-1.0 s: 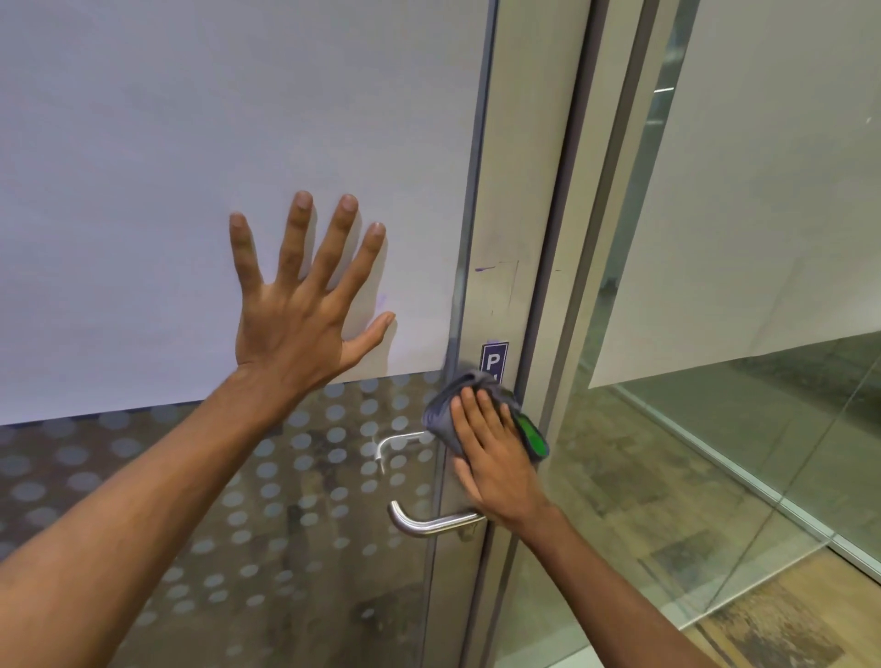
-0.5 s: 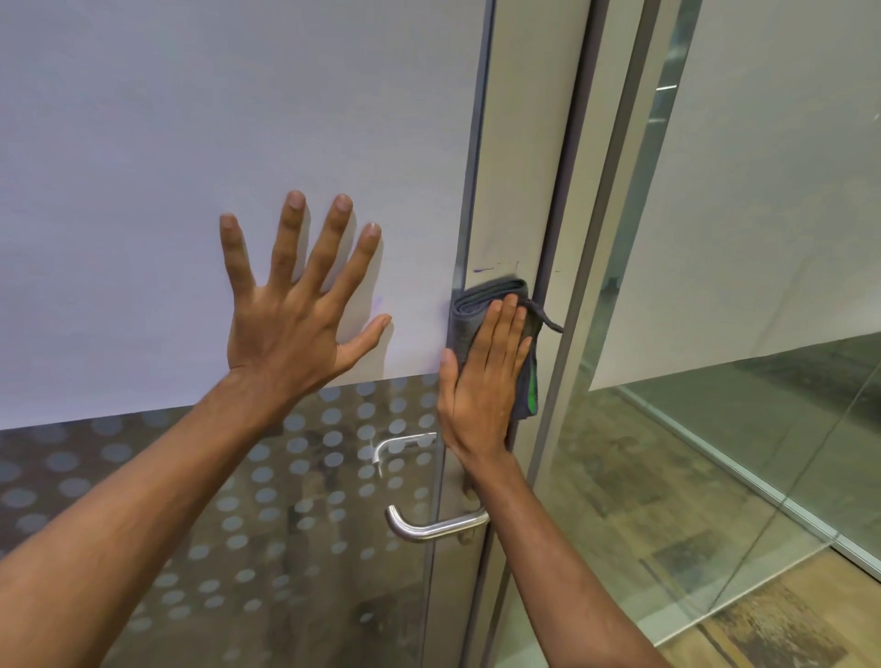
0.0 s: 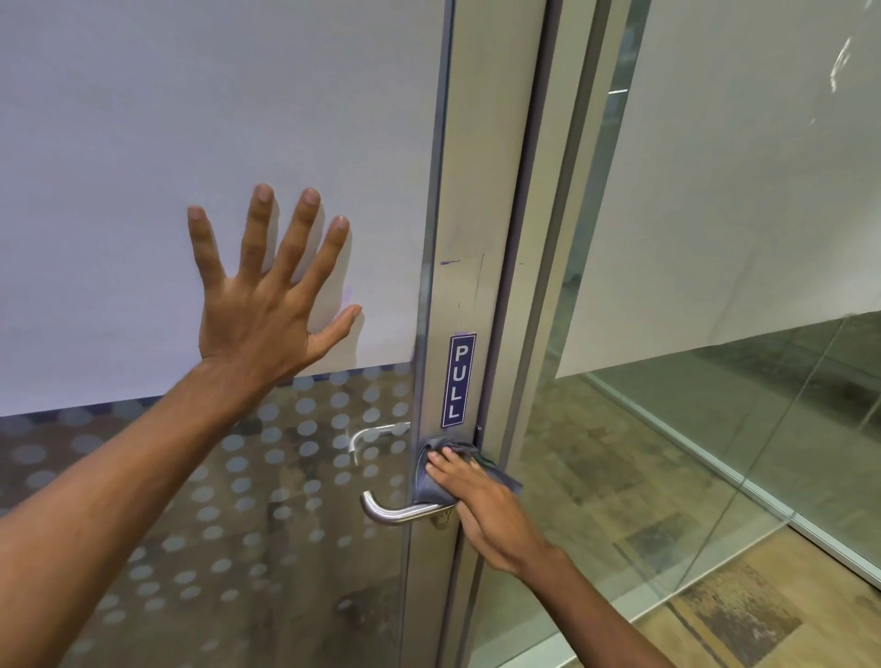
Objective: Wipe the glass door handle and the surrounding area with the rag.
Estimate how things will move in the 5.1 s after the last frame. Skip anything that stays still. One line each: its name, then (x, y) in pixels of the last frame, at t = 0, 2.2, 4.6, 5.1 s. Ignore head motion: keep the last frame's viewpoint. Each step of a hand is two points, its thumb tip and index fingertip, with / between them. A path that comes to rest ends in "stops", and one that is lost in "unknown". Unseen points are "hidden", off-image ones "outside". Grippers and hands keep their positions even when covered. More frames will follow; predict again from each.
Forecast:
dark gray rag: (457, 472) (417, 514) hidden hidden
right hand: (460, 503)/(430, 459) (468, 518)/(452, 496) unknown

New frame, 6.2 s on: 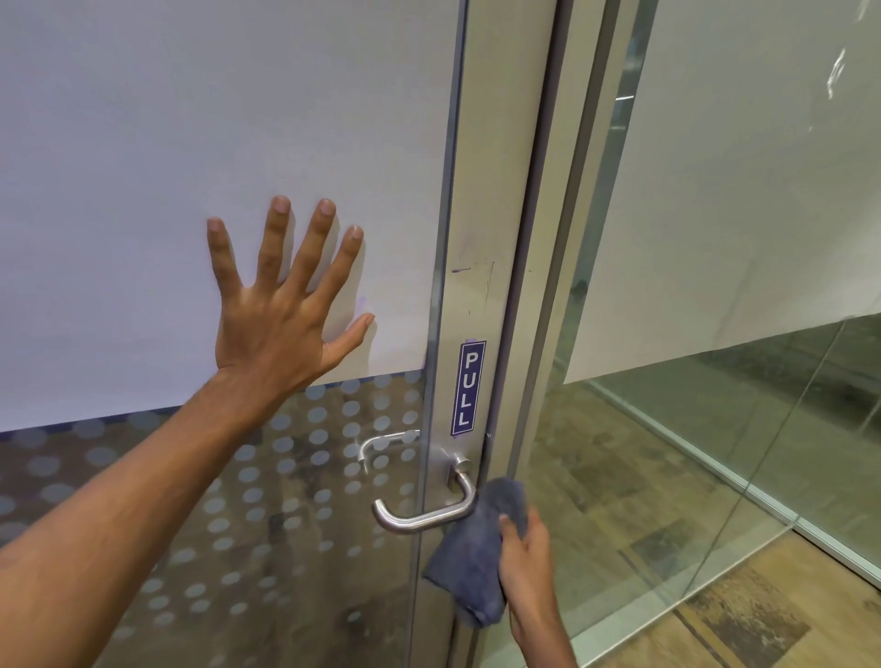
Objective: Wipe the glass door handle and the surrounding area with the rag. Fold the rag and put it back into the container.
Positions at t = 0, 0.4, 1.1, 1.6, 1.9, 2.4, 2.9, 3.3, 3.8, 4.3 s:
dark gray rag: (476, 551) (463, 342) (500, 522) outside outside hidden hidden hidden hidden hidden
left hand: (372, 309)/(347, 219) (372, 312)/(348, 221) (367, 314)/(347, 219) (444, 543)/(432, 470) outside unknown
right hand: (504, 518)/(500, 501) (440, 360)/(477, 302) (516, 510)/(510, 480) (599, 643)/(556, 622) outside unknown

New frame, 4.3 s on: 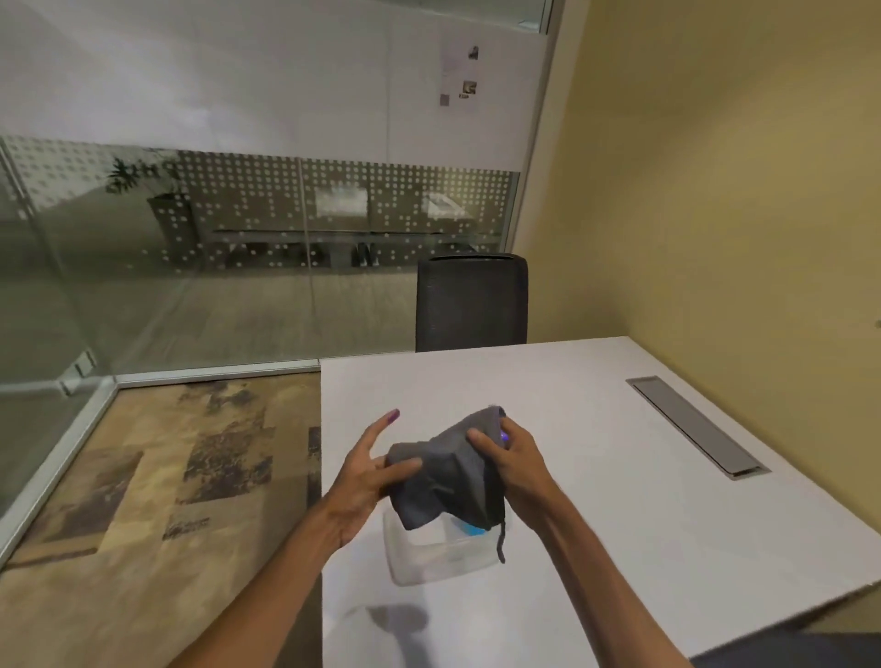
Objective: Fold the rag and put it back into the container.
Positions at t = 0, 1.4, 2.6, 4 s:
dark gray rag: (449, 472) (424, 449) (427, 516) (428, 511)
left hand: (423, 460)/(409, 421) (403, 468)/(390, 468) (402, 543)/(375, 523) (401, 513)/(376, 490)
right hand: (469, 426)/(473, 421) (425, 446)/(443, 424) (435, 510)/(440, 506) (425, 502)/(438, 487)

